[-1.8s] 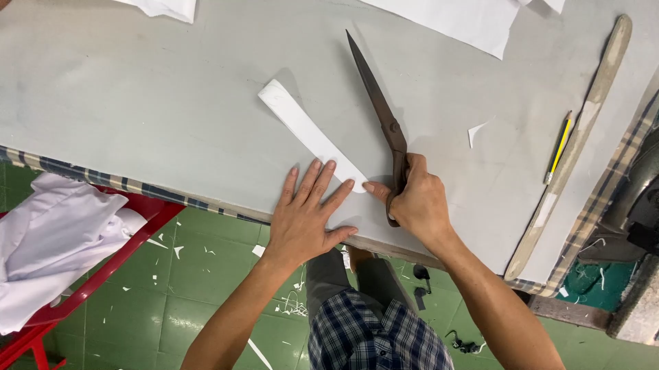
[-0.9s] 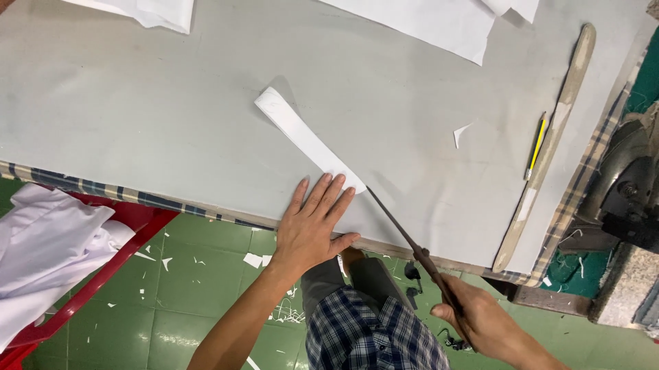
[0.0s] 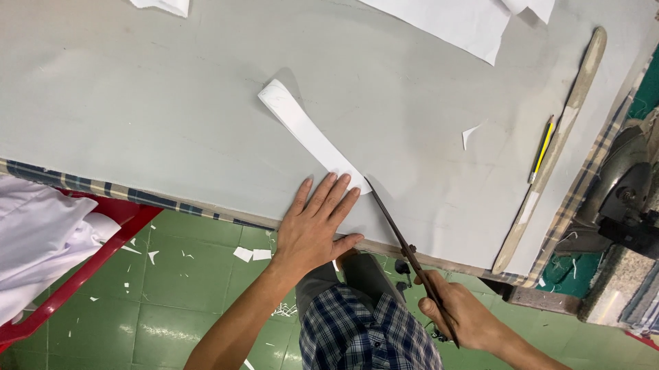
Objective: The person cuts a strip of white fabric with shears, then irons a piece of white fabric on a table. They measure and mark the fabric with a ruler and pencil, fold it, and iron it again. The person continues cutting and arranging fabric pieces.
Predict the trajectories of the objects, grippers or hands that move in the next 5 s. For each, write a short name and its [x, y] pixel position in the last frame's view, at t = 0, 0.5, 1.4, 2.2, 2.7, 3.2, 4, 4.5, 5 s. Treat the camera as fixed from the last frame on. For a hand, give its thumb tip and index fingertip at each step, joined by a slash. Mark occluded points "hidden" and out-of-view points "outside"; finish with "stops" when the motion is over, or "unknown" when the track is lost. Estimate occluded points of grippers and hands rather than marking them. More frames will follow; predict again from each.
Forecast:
large dark metal shears: [409, 252] [410, 251] [411, 250] [412, 248] [415, 246] [410, 240] [411, 239] [414, 235] [410, 232]
right hand: [419, 300]/[408, 287] [418, 299]/[411, 286] [422, 297]/[414, 286] [422, 296]/[417, 283] [432, 292]/[421, 283] [428, 286]/[418, 272] [427, 286]/[423, 275] [433, 282]/[423, 270] [426, 279]/[425, 273]

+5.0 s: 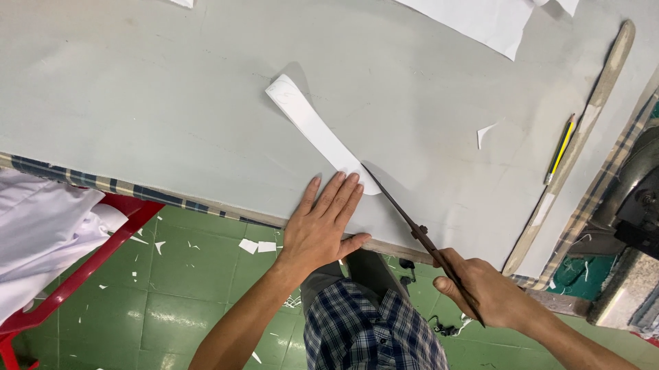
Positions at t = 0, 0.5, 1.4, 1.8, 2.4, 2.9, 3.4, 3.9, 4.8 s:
large dark metal shears: [419, 233] [419, 228] [490, 218] [535, 232] [630, 227] outside [599, 299] [372, 306] [366, 326]
folded white fabric strip: [319, 133] [319, 133] [309, 129] [323, 155] [403, 324] outside hidden hidden [129, 208]
left hand: [373, 234]/[362, 183] [373, 235]/[362, 182] [347, 176]/[364, 152] [377, 182]/[371, 179] [408, 361]/outside unknown
right hand: [435, 282]/[433, 275] [439, 275]/[426, 265] [477, 274]/[464, 252] [496, 293]/[492, 264] [431, 316]/[497, 269] outside/[558, 336] outside/[458, 289] outside/[311, 327] outside/[309, 329]

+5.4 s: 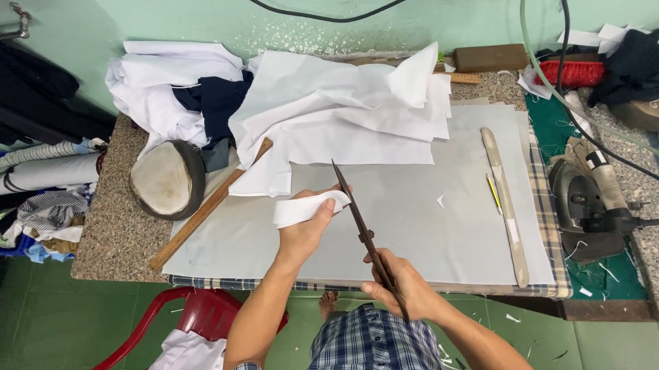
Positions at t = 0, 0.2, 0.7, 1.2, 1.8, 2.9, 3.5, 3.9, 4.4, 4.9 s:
right hand: [362, 286]/[364, 267] [363, 285]/[365, 266] [367, 282]/[370, 269] [369, 288]/[368, 267] [369, 288]/[369, 266] [370, 287]/[371, 268] [372, 286]/[372, 267] [373, 286]/[374, 268] stops

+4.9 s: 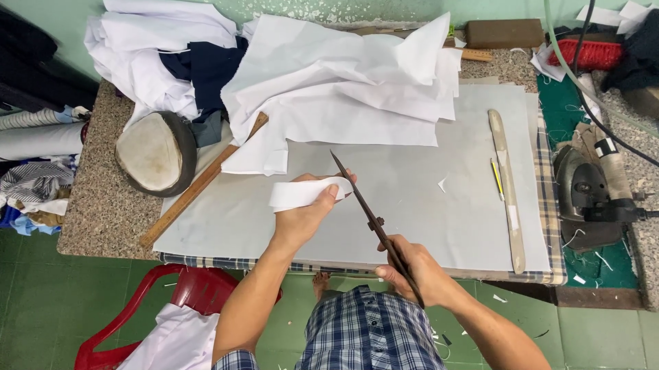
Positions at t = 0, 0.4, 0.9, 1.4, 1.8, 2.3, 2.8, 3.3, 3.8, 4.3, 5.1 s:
large dark metal shears: [376, 224] [375, 224] [377, 224] [378, 225] [419, 171] [414, 172] [416, 172] [408, 206] [411, 196] stops
folded white fabric strip: [308, 191] [308, 191] [307, 191] [305, 193] [332, 215] [319, 213] [338, 216] [335, 228] [329, 233] stops
left hand: [336, 187]/[331, 192] [336, 185]/[329, 192] [336, 186]/[331, 192] [333, 188]/[330, 195] [368, 213]/[357, 227] [345, 210]/[345, 207] [312, 205]/[323, 198] [296, 238]/[266, 232] [371, 264]/[368, 238] stops
right hand: [375, 271]/[378, 254] [376, 270]/[379, 253] [379, 270]/[380, 255] [381, 269]/[383, 256] [380, 227]/[391, 204] [378, 226]/[389, 204] [374, 216]/[394, 199] [399, 238]/[420, 223] [410, 231]/[427, 211] stops

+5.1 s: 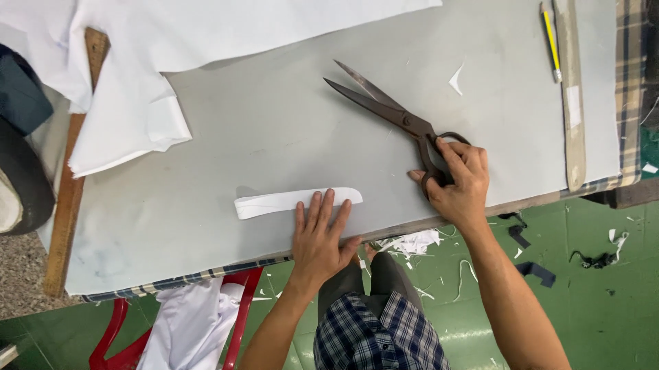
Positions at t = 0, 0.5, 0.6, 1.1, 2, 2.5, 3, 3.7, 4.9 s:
large dark metal shears: [407, 121] [412, 118] [410, 120] [436, 148] stops
folded white fabric strip: [295, 201] [303, 204] [300, 201] [218, 221] outside stops
large white fabric sheet: [185, 36] [185, 36] [185, 36] outside [283, 60] outside [121, 274] outside outside
brown wooden ruler: [72, 180] [72, 180] [72, 180] [72, 180] [72, 180] [94, 207] [79, 215] stops
left hand: [364, 235]/[350, 200] [327, 208]/[311, 200] [323, 199]/[308, 207] [167, 219]/[174, 202] outside [192, 184]/[145, 156] [197, 271]/[137, 225] outside [161, 335]/[152, 321]
right hand: [412, 169]/[438, 139] [445, 162]/[438, 131] [456, 142]/[442, 126] outside [265, 148]/[250, 140] outside [279, 304]/[218, 283] unknown

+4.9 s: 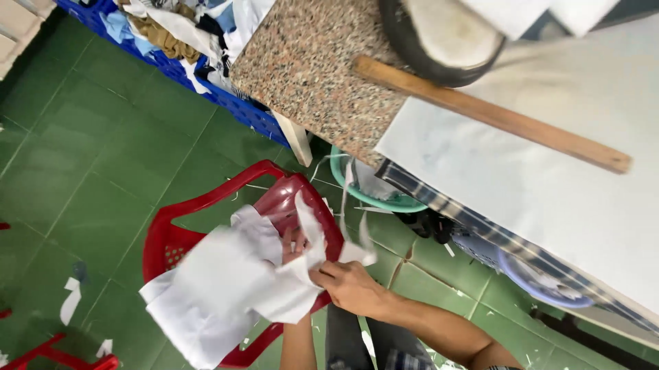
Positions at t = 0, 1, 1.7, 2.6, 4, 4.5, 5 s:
long irregular white fabric offcut: [263, 283] outside outside outside outside outside outside
left hand: [309, 254]/[296, 234] outside outside outside outside outside/[656, 180] outside
right hand: [336, 280]/[316, 273] outside outside outside outside outside outside

